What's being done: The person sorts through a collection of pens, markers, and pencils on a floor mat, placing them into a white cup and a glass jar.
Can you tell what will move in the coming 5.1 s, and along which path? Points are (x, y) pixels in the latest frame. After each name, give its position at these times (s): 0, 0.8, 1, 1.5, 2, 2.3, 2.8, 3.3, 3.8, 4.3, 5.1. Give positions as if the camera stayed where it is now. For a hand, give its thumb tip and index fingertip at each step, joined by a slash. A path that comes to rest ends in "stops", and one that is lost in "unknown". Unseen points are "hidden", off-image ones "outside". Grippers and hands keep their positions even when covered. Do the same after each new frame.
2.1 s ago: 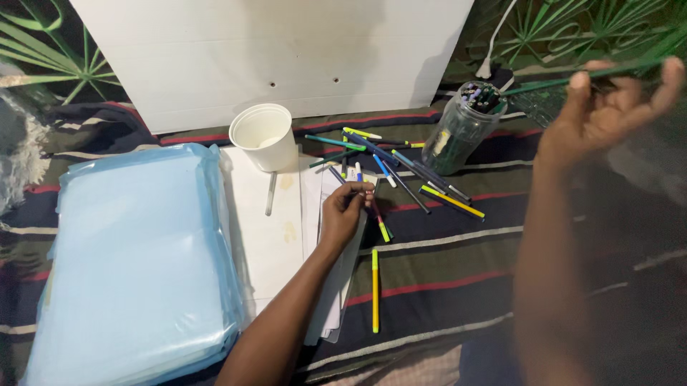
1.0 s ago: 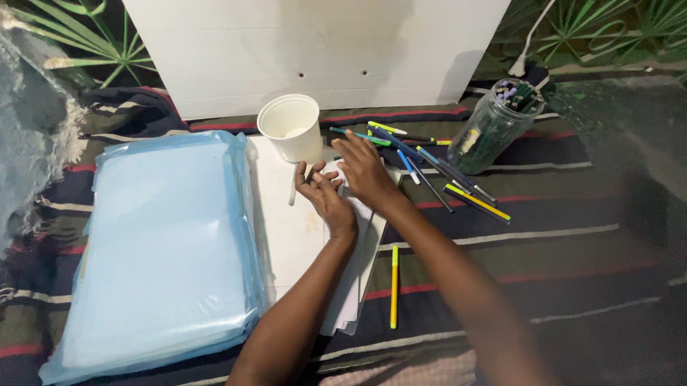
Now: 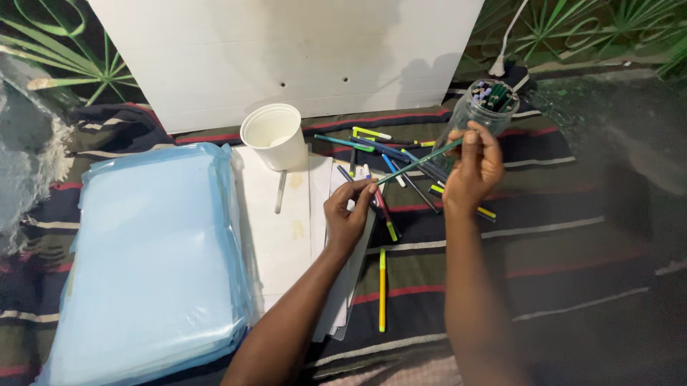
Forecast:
green pencil: (419, 162) (400, 153) (400, 157) (405, 148) (397, 161) (390, 151) (422, 151) (417, 168) (410, 151) (412, 159) (515, 122)
left hand: (373, 186)/(373, 182) (350, 176)/(352, 176) (349, 175)/(351, 176) (364, 182)/(361, 179) (379, 191)/(376, 177) (379, 190)/(375, 171) (385, 197)/(383, 187) (386, 200)/(381, 187) (373, 188)/(374, 182) (372, 187)/(379, 189) (353, 188)/(350, 165)
right hand: (470, 134)/(472, 123) (411, 144)/(429, 128) (444, 136)/(448, 134) (392, 158)/(444, 120) (404, 150)/(419, 132) (379, 166)/(402, 125) (428, 141)/(459, 113) (461, 130)/(457, 122) (406, 151)/(431, 115) (446, 134)/(448, 119) (575, 118)/(601, 109)

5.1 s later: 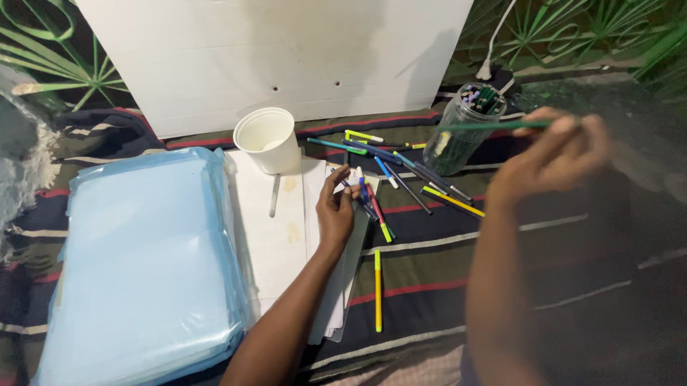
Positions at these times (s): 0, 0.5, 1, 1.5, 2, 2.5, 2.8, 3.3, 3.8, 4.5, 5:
green pencil: (507, 125) (505, 92) hidden hidden hidden hidden hidden hidden hidden hidden hidden
white plastic cup: (267, 139) (267, 139) (267, 139) (267, 139) (267, 139) (267, 139) (267, 139) (267, 139) (377, 139) (432, 179) (432, 179)
clear jar of pencils: (464, 129) (464, 129) (464, 129) (464, 129) (464, 129) (464, 129) (464, 129) (464, 129) (464, 129) (464, 125) (440, 97)
yellow marker with neon cap: (454, 202) (454, 202) (454, 202) (454, 202) (421, 224) (396, 245) stops
long dark pencil: (409, 189) (409, 189) (409, 189) (409, 189) (429, 233) (413, 238) stops
grey-blue marker with neon cap: (415, 168) (415, 168) (415, 168) (415, 168) (409, 179) (403, 178) (392, 180) stops
left hand: (348, 189)/(346, 167) (348, 187)/(341, 167) (327, 183)/(317, 168) (316, 180)/(305, 167) (316, 180)/(307, 168) (317, 180)/(309, 169) (319, 179)/(311, 169) (313, 182)/(303, 171) (304, 181)/(300, 169) (308, 181)/(304, 171) (310, 179)/(306, 170)
right hand: (563, 122)/(588, 114) (531, 65)/(531, 63) (501, 121)/(496, 119) (451, 166)/(455, 169) (425, 186)/(422, 187) (415, 197)/(414, 193) (414, 185)/(409, 182) (317, 170)/(307, 151) (388, 171)/(390, 161) (465, 133)/(483, 117) (450, 90)/(463, 83)

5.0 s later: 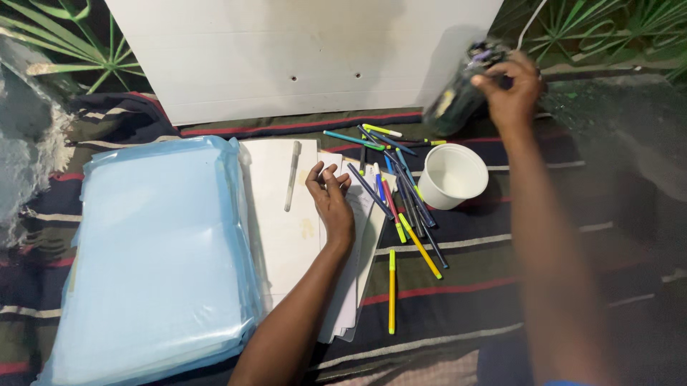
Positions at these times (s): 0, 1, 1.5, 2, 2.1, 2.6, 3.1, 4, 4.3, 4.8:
white plastic cup: (452, 176) (475, 164) (487, 167) stops
navy pen with light blue end: hidden hidden hidden hidden hidden (395, 183) (374, 180) (356, 184) (374, 176) (506, 131)
left hand: (327, 173)/(322, 163) (326, 173)/(324, 163) (353, 176)/(349, 156) (391, 199)/(398, 188) (390, 199)/(398, 188) (379, 180)/(378, 180) (376, 181)/(376, 173) (328, 169)/(342, 161) (376, 181)/(369, 158) (362, 177)/(354, 158)
right hand: (475, 84)/(489, 76) (492, 158)/(504, 135) (407, 170)/(414, 141) (386, 175)/(385, 167) (390, 175)/(386, 164) (419, 158)/(413, 157) (384, 185)/(375, 173) (373, 198)/(369, 207) (379, 197)/(369, 183) (470, 145)/(492, 129)

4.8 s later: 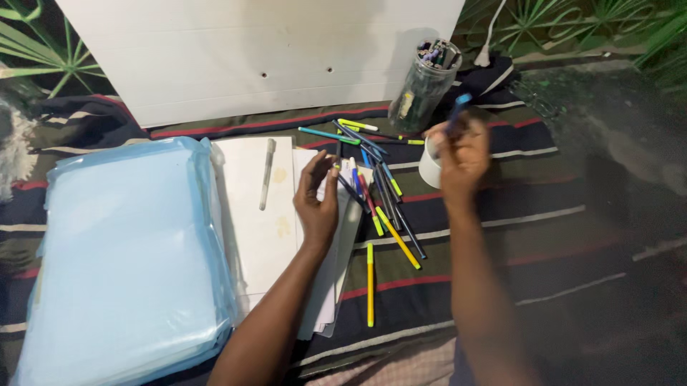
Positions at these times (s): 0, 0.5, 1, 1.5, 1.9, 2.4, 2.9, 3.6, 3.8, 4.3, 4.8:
navy pen with light blue end: (456, 118) (471, 150) (452, 167) stops
silver pen: (266, 174) (266, 174) (283, 159) (336, 138) (374, 162) (383, 164) (382, 161) (395, 156) (475, 127) (468, 154) (479, 147)
left hand: (334, 173)/(325, 154) (299, 178)/(298, 148) (289, 190)/(297, 168) (332, 175)/(323, 154) (361, 193)/(369, 186) (367, 192)/(376, 196) (369, 197)/(374, 186) (368, 193)/(372, 195) (365, 192)/(367, 192) (353, 181)/(357, 180) (331, 191)/(342, 166)
right hand: (438, 136)/(458, 119) (496, 121)/(502, 113) (506, 125)/(521, 119) (414, 149)/(418, 137) (376, 161)/(393, 127) (399, 144)/(404, 126) (387, 154)/(410, 122) (400, 150)/(433, 112) (478, 126)/(520, 107) (492, 121)/(491, 112) (436, 136)/(436, 126)

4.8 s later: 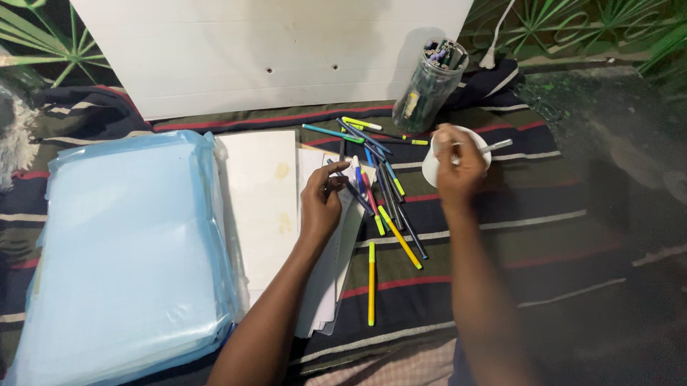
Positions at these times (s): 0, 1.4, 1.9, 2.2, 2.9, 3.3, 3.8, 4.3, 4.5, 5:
dark grey pen: hidden (395, 181) (356, 179) (345, 176) (436, 127) (455, 146) (456, 134) stops
red marker with neon yellow cap: (372, 204) (372, 204) (372, 204) (372, 204) (372, 204) (372, 204) (372, 204) (375, 212) (377, 192) (373, 184)
left hand: (333, 189)/(345, 164) (371, 197)/(381, 187) (350, 181)/(340, 157) (327, 169)/(325, 155) (353, 178)/(336, 145) (351, 176)/(334, 145) (346, 174)/(331, 147) (346, 174)/(332, 148) (353, 179)/(340, 149) (368, 195)/(372, 181)
right hand: (441, 137)/(442, 127) (408, 138)/(408, 150) (358, 186)/(356, 179) (362, 184)/(354, 179) (420, 145)/(424, 135) (459, 132)/(485, 110) (421, 143)/(425, 134) (367, 190)/(363, 178) (375, 180)/(376, 162) (379, 165)/(385, 153)

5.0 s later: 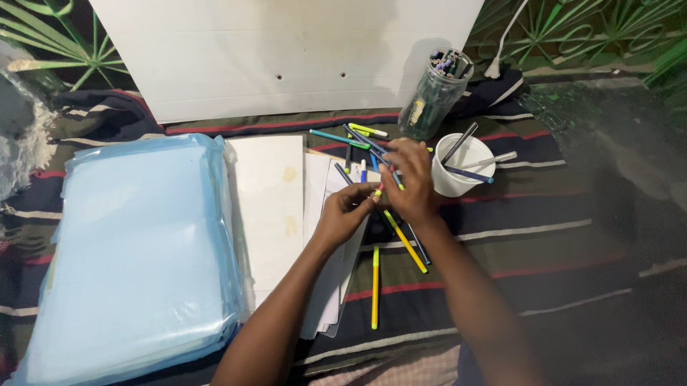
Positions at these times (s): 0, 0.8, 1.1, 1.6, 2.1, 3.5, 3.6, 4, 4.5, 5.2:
red marker with neon yellow cap: (382, 187) (363, 181) (345, 178) (355, 179) (357, 178) (456, 138) stops
navy pen with silver end: (346, 177) (346, 177) (346, 177) (346, 177) hidden (392, 170) (402, 168) (402, 158) (406, 177) (404, 174)
left hand: (375, 200)/(379, 187) (360, 185)/(353, 172) (335, 174)/(319, 151) (351, 178)/(336, 156) (356, 183)/(339, 154) (363, 185)/(362, 165) (370, 192)/(371, 175) (373, 193)/(376, 184) (386, 204)/(394, 219) (385, 205)/(387, 193)
right hand: (387, 170)/(392, 158) (370, 188)/(367, 183) (361, 197)/(356, 190) (365, 191)/(360, 190) (365, 202)/(358, 186) (402, 166)/(402, 164) (413, 158)/(422, 152) (378, 184)/(380, 177) (435, 143)/(430, 132) (417, 148)/(422, 142)

